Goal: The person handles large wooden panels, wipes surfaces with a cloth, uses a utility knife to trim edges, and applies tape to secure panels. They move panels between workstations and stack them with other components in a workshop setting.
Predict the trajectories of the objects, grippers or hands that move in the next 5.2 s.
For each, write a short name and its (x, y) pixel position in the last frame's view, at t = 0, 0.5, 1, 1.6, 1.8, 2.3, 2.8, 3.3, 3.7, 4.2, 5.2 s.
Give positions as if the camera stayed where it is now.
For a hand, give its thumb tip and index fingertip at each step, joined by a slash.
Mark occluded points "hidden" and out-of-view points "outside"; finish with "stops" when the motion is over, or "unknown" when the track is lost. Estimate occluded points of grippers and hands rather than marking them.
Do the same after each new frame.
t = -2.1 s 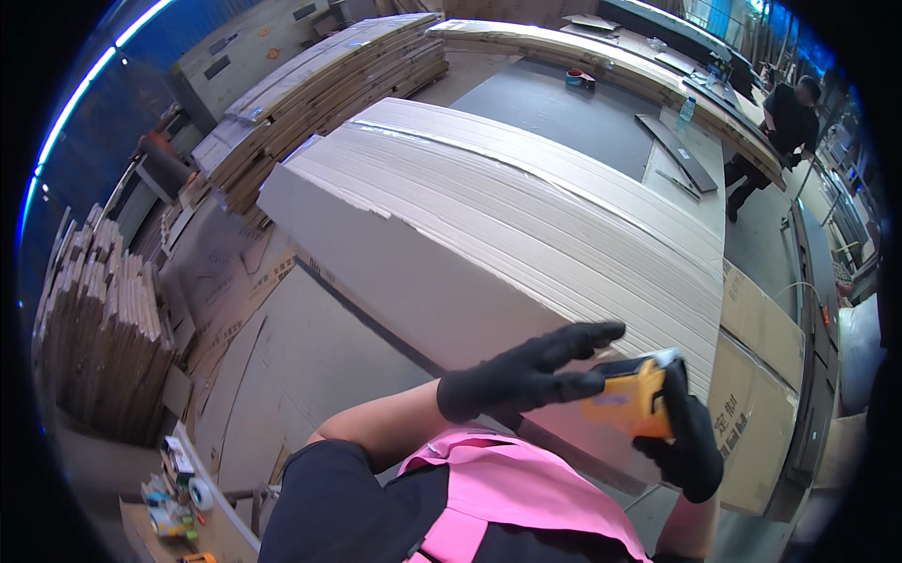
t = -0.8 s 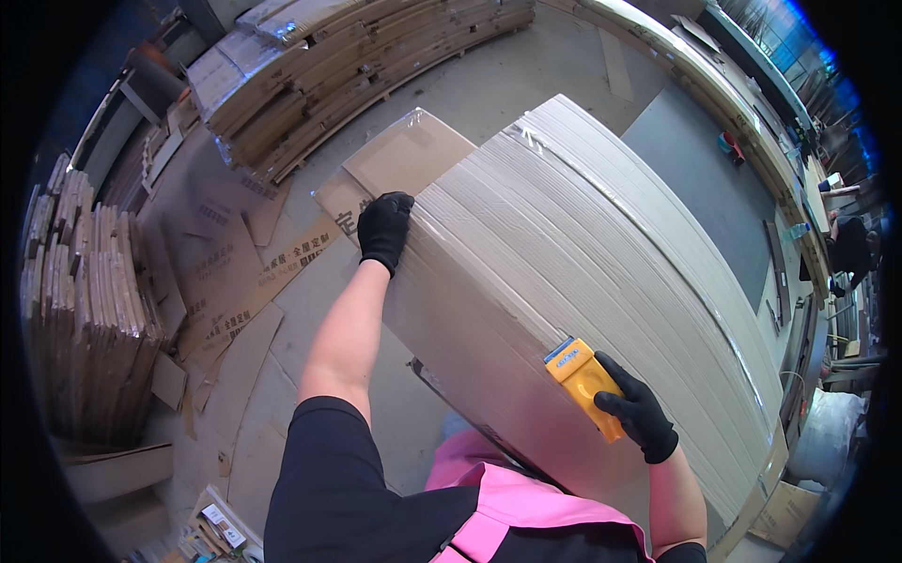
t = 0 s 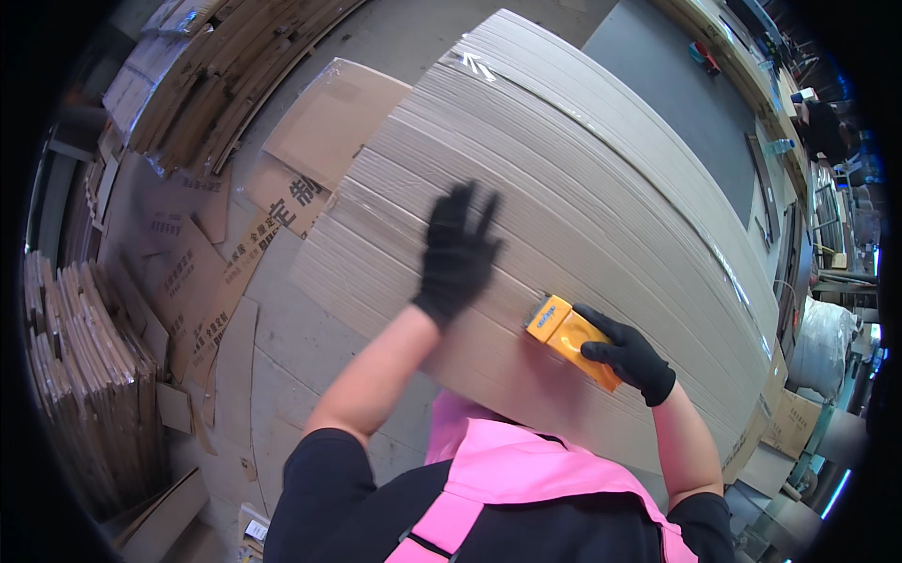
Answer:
yellow tape dispenser: (572, 341) (670, 392) (663, 387) (726, 419) (717, 415) (736, 421) (741, 434) (753, 448) (760, 449) (757, 462) (737, 456)
large taped cardboard sheet: (543, 239) (543, 239) (543, 239) (543, 239) (543, 239) (543, 239) (543, 239) (543, 239) (543, 239) (543, 239) (677, 353)
left hand: (481, 232)/(478, 189) (510, 250)/(513, 204) (564, 280)/(574, 240) (568, 288)/(578, 254) (555, 286)/(567, 255) (666, 348)/(681, 319) (688, 363)/(706, 343) (692, 372)/(711, 353) (692, 372)/(711, 352) (694, 375)/(712, 357) (674, 426)/(689, 398)
right hand: (582, 349)/(577, 309) (663, 407)/(658, 366) (638, 386)/(631, 356) (712, 420)/(707, 392) (698, 414)/(692, 388) (707, 428)/(698, 402) (716, 433)/(712, 413) (740, 450)/(740, 435) (726, 440)/(725, 440) (731, 465)/(749, 455) (705, 456)/(734, 444)

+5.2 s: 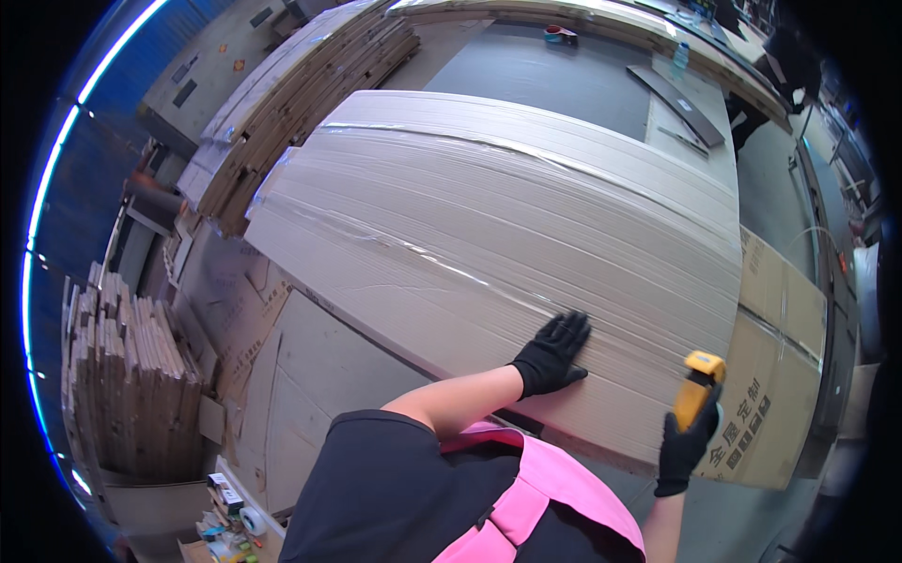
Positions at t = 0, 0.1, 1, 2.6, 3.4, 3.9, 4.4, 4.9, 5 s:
yellow tape dispenser: (698, 393) (640, 363) (559, 384) outside outside stops
large taped cardboard sheet: (507, 253) (477, 238) (442, 218) (542, 518) (532, 486) (523, 387) (547, 464) outside outside
left hand: (578, 368)/(581, 321) (540, 349)/(547, 305) (497, 330)/(496, 284) (468, 488)/(469, 483) (436, 448)/(452, 435) (397, 263)/(399, 259) (394, 341)/(416, 344) (248, 396)/(272, 382) (237, 386)/(256, 371)
right hand: (671, 423)/(715, 390) (632, 404)/(672, 364) (564, 419)/(613, 389) outside (427, 540)/(445, 545) (457, 513)/(461, 493) outside (500, 553)/(502, 543) outside/(490, 562)

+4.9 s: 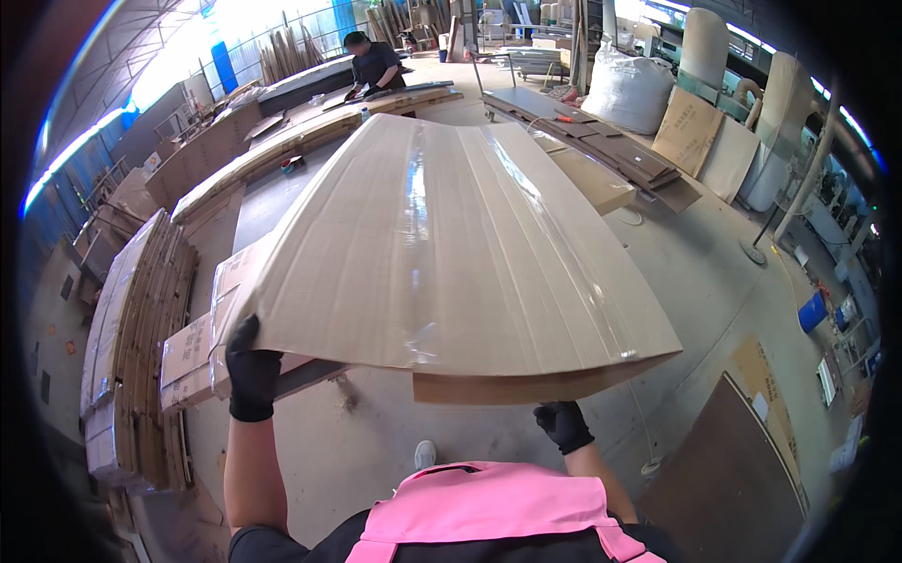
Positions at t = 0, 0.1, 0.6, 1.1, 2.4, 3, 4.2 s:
large taped cardboard sheet: (451, 246) (454, 260) (431, 317) (434, 311) (502, 263) (602, 232) (602, 232)
large dark brown wooden panel: (726, 479) (726, 479) (726, 479) (726, 479) (726, 479) (726, 479) (771, 464)
left hand: (252, 318)/(264, 304) (238, 344)/(248, 327) (214, 451)/(220, 438) (262, 467)/(267, 461) (353, 377)/(331, 348) (649, 370)/(670, 349) (757, 365)/(743, 360)
right hand: (550, 391)/(542, 390) (563, 392)/(551, 394) (718, 269)/(713, 248) (702, 322)/(692, 317) (653, 344)/(665, 339) (627, 543)/(619, 545) (656, 457)/(652, 445)

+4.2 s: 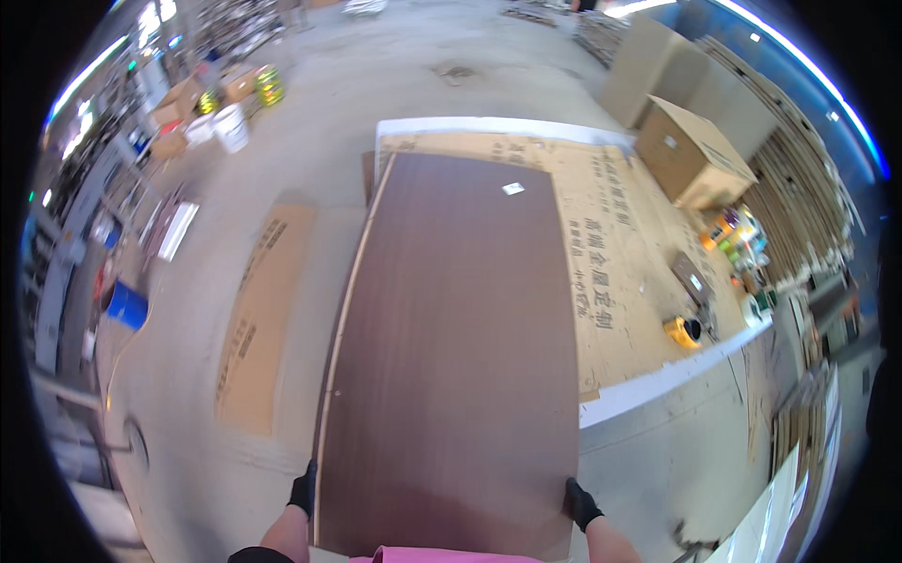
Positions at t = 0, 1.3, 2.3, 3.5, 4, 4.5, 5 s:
large dark brown wooden panel: (454, 345) (473, 562) hidden hidden hidden hidden hidden
left hand: (316, 463)/(323, 478) (339, 377)/(369, 376) outside outside outside outside outside
right hand: (572, 478)/(562, 490) outside unknown

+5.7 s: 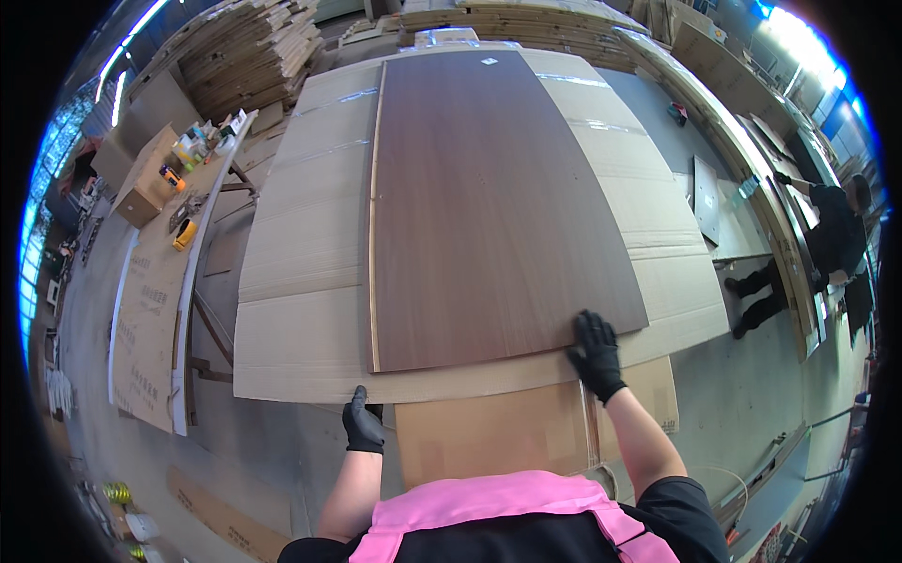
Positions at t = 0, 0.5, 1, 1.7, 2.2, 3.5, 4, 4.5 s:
large taped cardboard sheet: (479, 225) (492, 223) (507, 231) stops
large dark brown wooden panel: (490, 211) (489, 215) (494, 229) (496, 226) (501, 214) (506, 201) stops
left hand: (358, 386)/(363, 384) (348, 382)/(356, 388) (357, 341)/(346, 334) (344, 339)/(342, 334) (344, 342)/(345, 334) (428, 423)/(434, 405) (499, 438)/(491, 419) (661, 398)/(673, 378)
right hand: (568, 353)/(582, 316) (601, 340)/(636, 313) (610, 334)/(633, 311) (604, 334)/(628, 315) (596, 338)/(620, 320) (521, 540)/(522, 538) outside/(579, 561) (621, 550)/(621, 549)

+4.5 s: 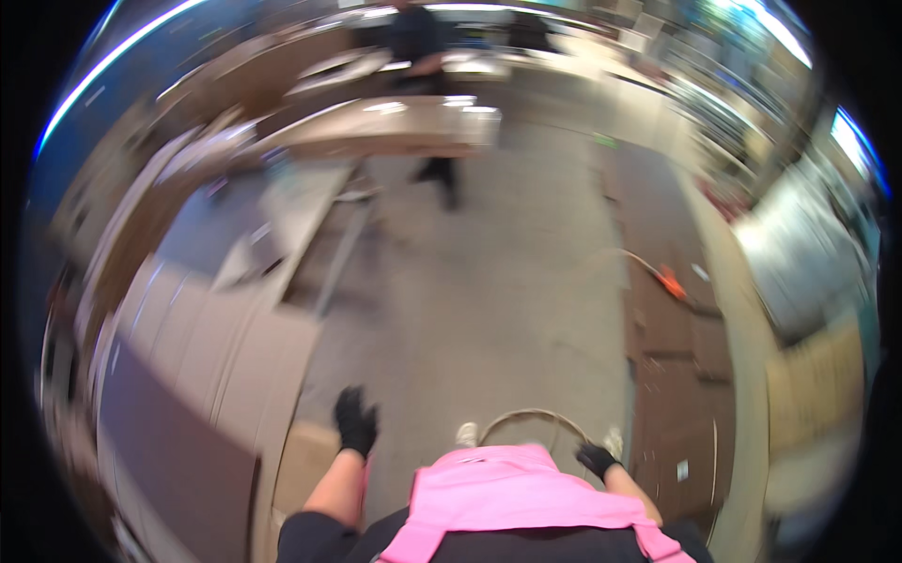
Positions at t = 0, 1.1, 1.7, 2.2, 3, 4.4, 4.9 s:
small brown panel with white label: (681, 453) (681, 453) (681, 453) (681, 453) (681, 453) (706, 324) (682, 280)
left hand: (374, 411)/(358, 392) (450, 253)/(447, 256) (526, 212)/(524, 212) (576, 329)/(583, 331) (689, 405)/(689, 406) (681, 291)/(674, 298) (647, 265)/(637, 273)
right hand: (577, 459)/(579, 455) (561, 278)/(565, 276) (512, 386)/(515, 402) (517, 476)/(516, 484) (629, 505)/(627, 513) (708, 373)/(704, 374) (671, 430)/(671, 432)

